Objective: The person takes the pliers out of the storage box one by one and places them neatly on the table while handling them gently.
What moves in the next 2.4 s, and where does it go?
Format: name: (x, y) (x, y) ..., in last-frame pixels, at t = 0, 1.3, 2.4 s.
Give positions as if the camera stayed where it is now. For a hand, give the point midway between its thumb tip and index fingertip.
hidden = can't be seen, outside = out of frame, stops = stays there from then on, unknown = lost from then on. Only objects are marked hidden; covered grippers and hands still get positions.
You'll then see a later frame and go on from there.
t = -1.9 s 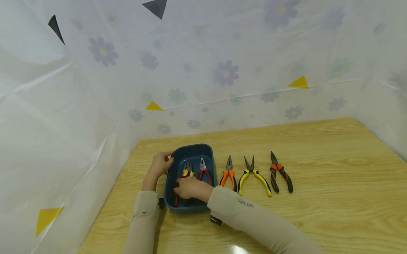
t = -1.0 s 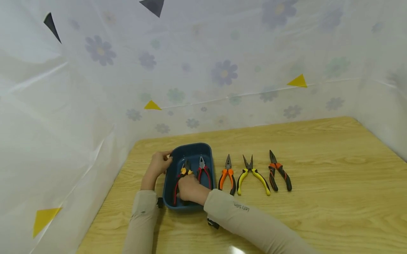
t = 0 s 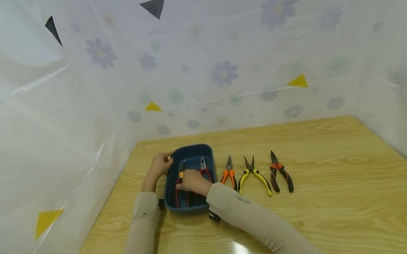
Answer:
black pliers with yellow-orange collars: (184, 174) (185, 178) (193, 161)
right hand: (182, 189) (183, 190) (195, 177)

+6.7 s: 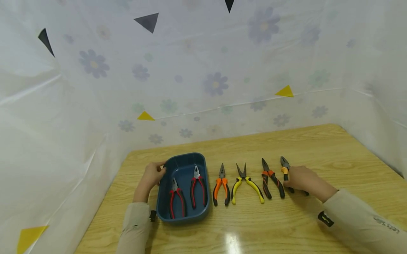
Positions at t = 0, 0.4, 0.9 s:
right hand: (290, 186) (290, 184) (276, 170)

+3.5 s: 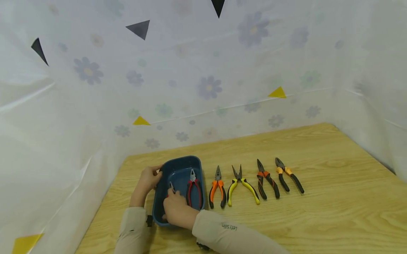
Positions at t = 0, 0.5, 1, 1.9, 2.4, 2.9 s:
large red and black combination pliers: (172, 194) (172, 193) (172, 194) (169, 182) (179, 175) (198, 167)
right hand: (167, 215) (170, 209) (170, 211) (169, 189) (182, 181) (200, 174)

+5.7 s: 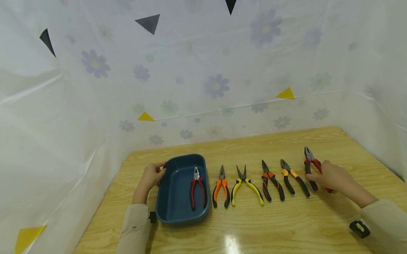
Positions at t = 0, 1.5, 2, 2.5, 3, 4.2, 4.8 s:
right hand: (317, 175) (316, 178) (316, 180) (315, 184) (315, 187) (284, 168) (240, 152)

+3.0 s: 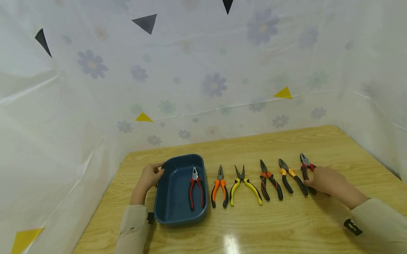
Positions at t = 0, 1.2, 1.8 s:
right hand: (313, 187) (282, 167) (238, 152)

